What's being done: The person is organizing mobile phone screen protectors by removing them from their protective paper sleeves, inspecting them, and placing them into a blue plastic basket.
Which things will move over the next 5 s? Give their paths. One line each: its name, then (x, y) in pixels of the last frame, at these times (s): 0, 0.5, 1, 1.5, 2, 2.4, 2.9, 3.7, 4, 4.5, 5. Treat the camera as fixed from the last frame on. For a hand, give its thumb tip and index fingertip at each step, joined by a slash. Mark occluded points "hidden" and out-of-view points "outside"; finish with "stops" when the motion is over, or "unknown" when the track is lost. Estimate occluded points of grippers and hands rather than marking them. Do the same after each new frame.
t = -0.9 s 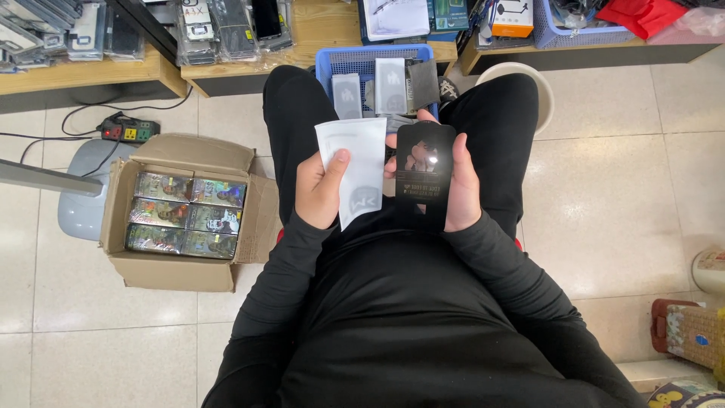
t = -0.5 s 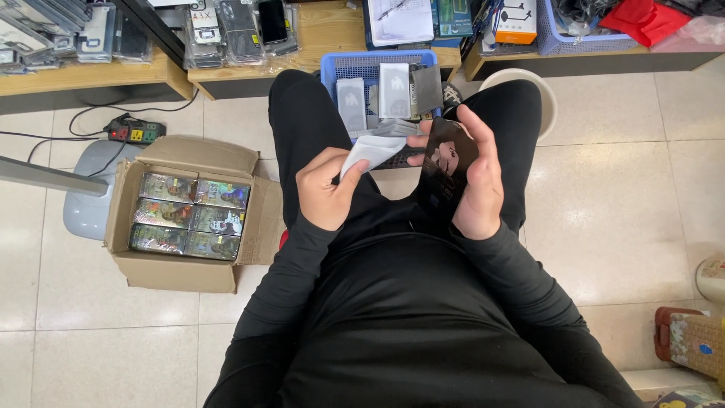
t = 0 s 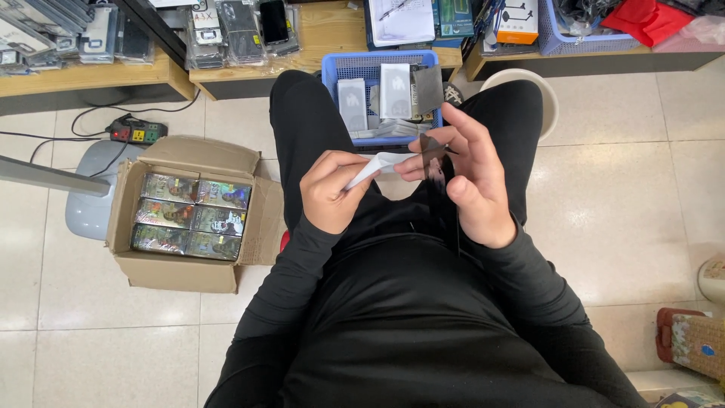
white paper sleeve: (378, 167) (384, 171) (389, 175) (390, 195) (389, 201) (390, 200) (395, 197) (382, 196) stops
dark glass screen protector: (438, 187) (440, 177) (442, 174) (440, 176) (471, 143) (457, 140) (447, 140) (380, 154) (387, 146) hidden hidden
left hand: (374, 165)/(376, 168) (381, 169)/(379, 171) (389, 174)/(393, 165) (396, 181)/(403, 161) (391, 173)/(392, 167) (390, 173)/(392, 168) (395, 175)/(395, 167) (379, 152)/(378, 142) (393, 171)/(387, 167) (394, 169)/(383, 175) (390, 167)/(380, 172)
right hand: (460, 181)/(450, 107) (449, 171)/(447, 102) (443, 160)/(442, 96) (438, 152)/(432, 99) (523, 108)/(521, 66) (507, 108)/(505, 89) (484, 110)/(502, 92) (390, 173)/(383, 138) (397, 165)/(393, 133) (399, 164)/(397, 149) (406, 151)/(408, 139)

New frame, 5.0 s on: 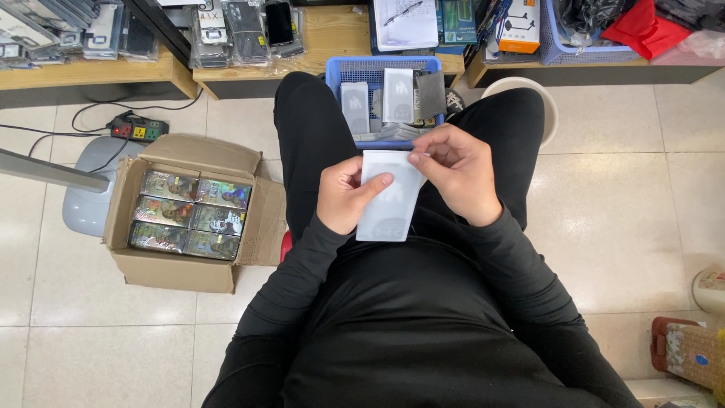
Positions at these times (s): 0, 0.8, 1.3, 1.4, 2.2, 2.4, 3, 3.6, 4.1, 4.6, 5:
white paper sleeve: (390, 195) (386, 171) (400, 191) (403, 193) (370, 100) (372, 62) (361, 83) (355, 92) (354, 93) hidden hidden
white paper sleeve with screen protector: (398, 95) (398, 95) (398, 95) (398, 95) (398, 95) (398, 95) (398, 95) (398, 86) (398, 91) (398, 41) (370, 18)
left hand: (395, 171)/(385, 175) (374, 145)/(373, 156) (394, 172)/(379, 188) (399, 178)/(379, 194) (343, 53)/(344, 84) (342, 14)/(347, 38) (355, 83)/(347, 59) (370, 108)/(353, 92) (368, 113)/(353, 93) (371, 7)/(387, 16) outside
right hand: (412, 155)/(414, 143) (368, 200)/(369, 210) (402, 157)/(400, 182) (415, 149)/(412, 174) (378, 131)/(374, 148) (382, 102)/(382, 127) (406, 66)/(408, 74) (390, 93)/(409, 81) (394, 99)/(419, 83) (402, 36)/(400, 43) (377, 12)/(382, 37)

